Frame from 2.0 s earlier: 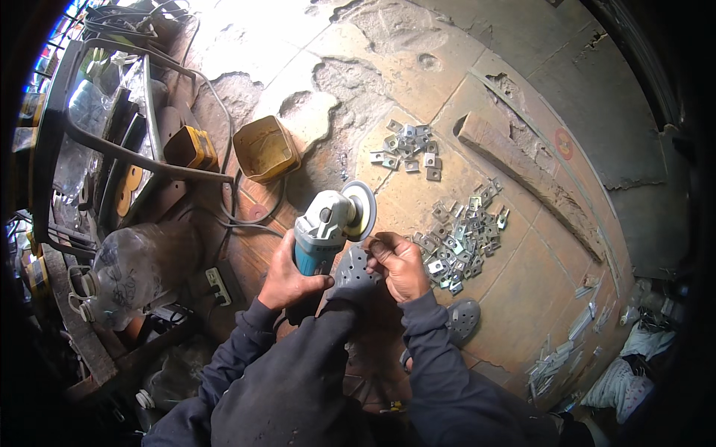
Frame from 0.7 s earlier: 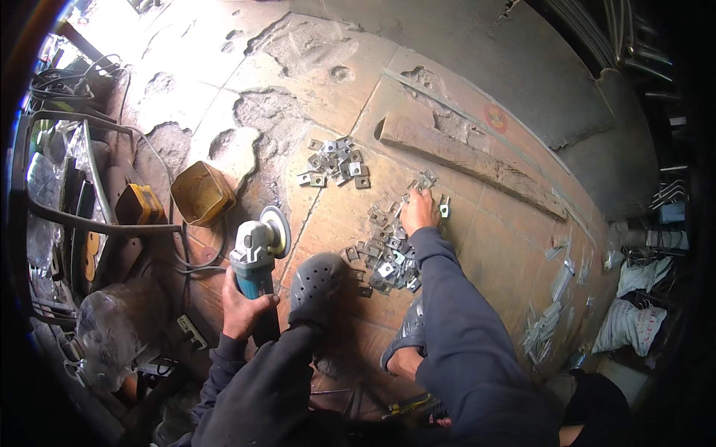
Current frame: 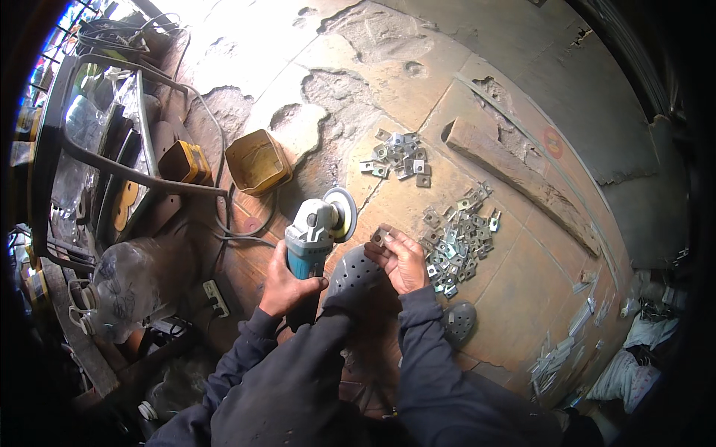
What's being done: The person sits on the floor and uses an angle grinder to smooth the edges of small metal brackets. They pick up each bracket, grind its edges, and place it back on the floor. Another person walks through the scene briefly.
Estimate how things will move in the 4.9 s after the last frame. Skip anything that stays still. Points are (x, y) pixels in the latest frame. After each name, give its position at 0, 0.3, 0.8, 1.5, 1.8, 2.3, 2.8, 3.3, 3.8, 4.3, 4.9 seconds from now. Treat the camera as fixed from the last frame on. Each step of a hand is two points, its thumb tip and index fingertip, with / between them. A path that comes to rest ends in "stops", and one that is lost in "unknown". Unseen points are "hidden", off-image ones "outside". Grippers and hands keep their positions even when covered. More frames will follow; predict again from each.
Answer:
teal and silver angle grinder: (311, 236) (309, 235) (302, 235) (304, 229) (300, 227) (364, 231) (400, 252) stops
small metal bracket: (381, 236) (378, 234) (391, 239) (409, 246) (416, 250) (456, 242) (444, 254) (443, 252) (440, 249) stops
left hand: (325, 281)/(302, 241) (324, 280)/(301, 240) (320, 278)/(298, 240) (322, 273)/(305, 240) (317, 275)/(299, 236) (355, 276)/(336, 222) (374, 278)/(377, 232) (375, 278)/(378, 232) (375, 276)/(376, 228) (377, 274)/(376, 230) (380, 266)/(370, 230)
right hand: (387, 236)/(380, 226) (390, 239)/(379, 228) (376, 271)/(376, 256) (372, 275)/(375, 269) (413, 266)/(414, 254) (461, 253)/(453, 229) (444, 264)/(442, 243) (440, 258)/(442, 238) stops

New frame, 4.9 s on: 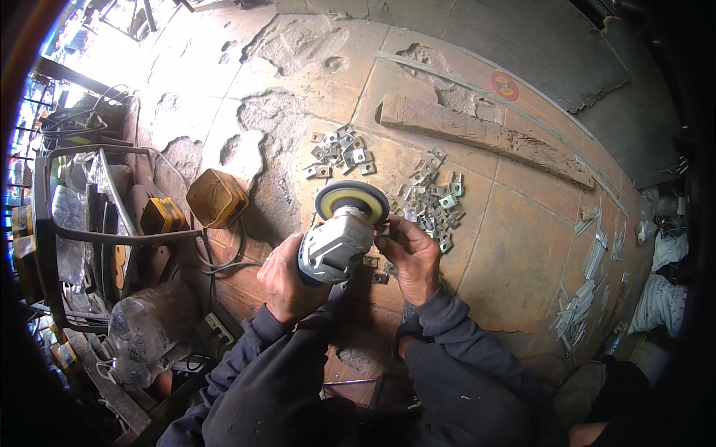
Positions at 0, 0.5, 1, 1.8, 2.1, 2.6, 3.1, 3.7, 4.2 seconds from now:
small metal bracket: (381, 229) (380, 229) (382, 231) (385, 232) (385, 234) (379, 243) (371, 242) hidden hidden
left hand: (331, 264)/(301, 233) (335, 267)/(305, 232) (336, 270)/(307, 234) (330, 279)/(298, 237) (333, 277)/(303, 235) (329, 279)/(301, 237) (328, 277)/(299, 236) stops
right hand: (377, 241)/(380, 217) (372, 242)/(376, 218) (374, 243)/(376, 220) (381, 247)/(384, 221) (381, 249)/(382, 224) (372, 250)/(374, 228) (368, 251)/(372, 230) stops

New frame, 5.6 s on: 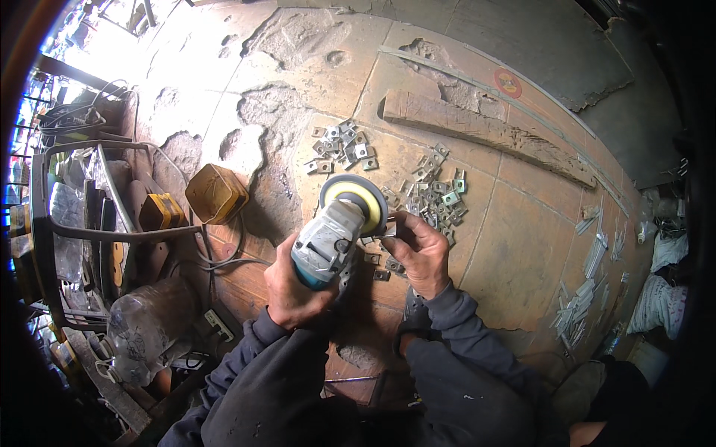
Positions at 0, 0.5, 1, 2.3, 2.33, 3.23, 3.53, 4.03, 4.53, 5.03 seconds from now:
left hand: (334, 276)/(303, 231) (333, 274)/(303, 231) (331, 261)/(303, 230) (331, 270)/(303, 231) (331, 270)/(303, 232) (333, 274)/(304, 231) (330, 272)/(298, 230) (328, 270)/(296, 232) (329, 265)/(306, 232) (335, 275)/(303, 233)
right hand: (385, 242)/(385, 215) (391, 234)/(393, 210) (388, 230)/(389, 212) (373, 241)/(376, 220) (373, 241)/(376, 221) (371, 243)/(373, 226) (381, 238)/(379, 221) (381, 239)/(386, 216) (388, 233)/(389, 215) (391, 236)/(391, 213)

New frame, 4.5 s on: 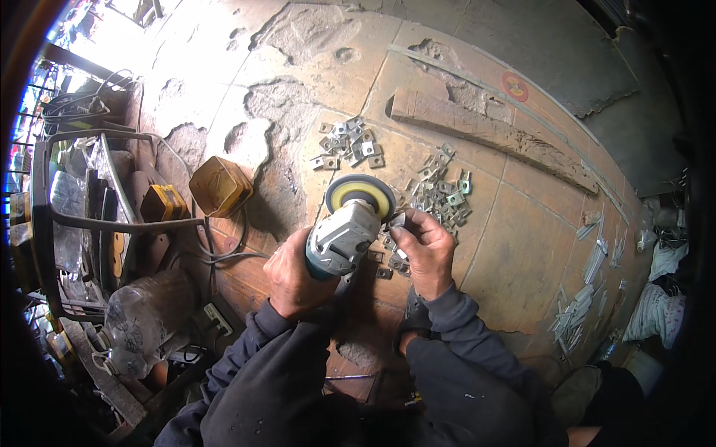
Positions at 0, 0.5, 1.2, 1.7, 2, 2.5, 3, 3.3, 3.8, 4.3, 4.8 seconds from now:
teal and silver angle grinder: (342, 236) (340, 239) (341, 238) (341, 237) (324, 232) (300, 226) (298, 229) (311, 226) (319, 217) (317, 217) (311, 220)
small metal bracket: (396, 220) (400, 221) (395, 223) (395, 224) (411, 223) hidden hidden hidden hidden hidden hidden
small metal bracket: hidden hidden hidden hidden hidden hidden (405, 175) (389, 189) (370, 219) (372, 218) (381, 210)
left hand: (334, 262)/(312, 227) (339, 271)/(310, 229) (341, 272)/(311, 227) (339, 272)/(311, 227) (333, 266)/(300, 225) (320, 264)/(287, 229) (317, 268)/(280, 230) (327, 267)/(294, 228) (334, 263)/(304, 222) (332, 263)/(305, 223) (330, 267)/(305, 224)
right hand: (395, 231)/(395, 213) (397, 234)/(397, 211) (390, 235)/(391, 214) (394, 233)/(392, 215) (413, 230)/(409, 225) (423, 187)/(425, 185) (402, 176)/(404, 174) (398, 194)/(392, 187) (371, 225)/(365, 219) (378, 225)/(379, 214) (383, 218)/(387, 207)

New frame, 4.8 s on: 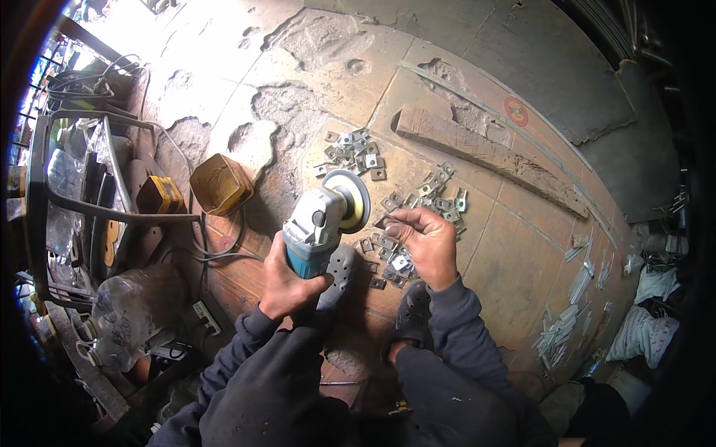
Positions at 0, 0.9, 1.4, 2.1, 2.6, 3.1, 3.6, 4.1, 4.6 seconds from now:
teal and silver angle grinder: (314, 227) (291, 223) (288, 225) (317, 229) (310, 227) (316, 232) (318, 235) (277, 220) (284, 225)
small metal bracket: (384, 222) (364, 251) (367, 242) (373, 226) (371, 230) (366, 238) (367, 241) (392, 212) hidden
left hand: (330, 274)/(307, 230) (314, 268)/(288, 228) (310, 270)/(286, 231) (325, 279)/(306, 231) (324, 275)/(303, 230) (329, 271)/(301, 231) (330, 275)/(303, 233) (303, 258)/(272, 228) (308, 264)/(276, 230)
right hand: (385, 230)/(389, 219) (362, 254)/(362, 244) (354, 270)/(358, 261) (384, 230)/(373, 225) (380, 232)/(371, 231) (373, 236)/(364, 237) (376, 235)/(370, 236) (390, 208)/(393, 206) (390, 207)/(397, 193)

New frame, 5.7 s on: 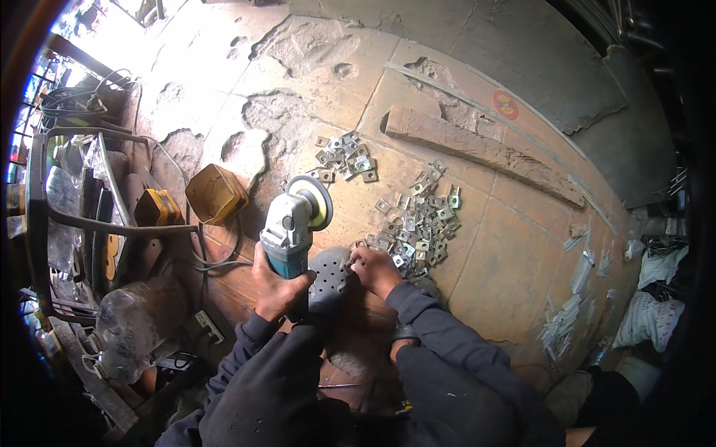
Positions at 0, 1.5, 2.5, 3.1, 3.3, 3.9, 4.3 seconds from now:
teal and silver angle grinder: (288, 232) (333, 245) stops
small metal bracket: (351, 261) (374, 241) (376, 232) (371, 235) (370, 235) (367, 243) (369, 243)
left hand: (311, 272)/(282, 235) (325, 279)/(306, 238) (326, 273)/(307, 235) (324, 273)/(305, 235) (325, 275)/(305, 235) (328, 282)/(303, 239) (330, 285)/(305, 237)
right hand: (352, 267)/(354, 259) (375, 246)/(375, 227) (369, 239)/(373, 227) (363, 242)/(367, 231) (364, 242)/(368, 231) stops

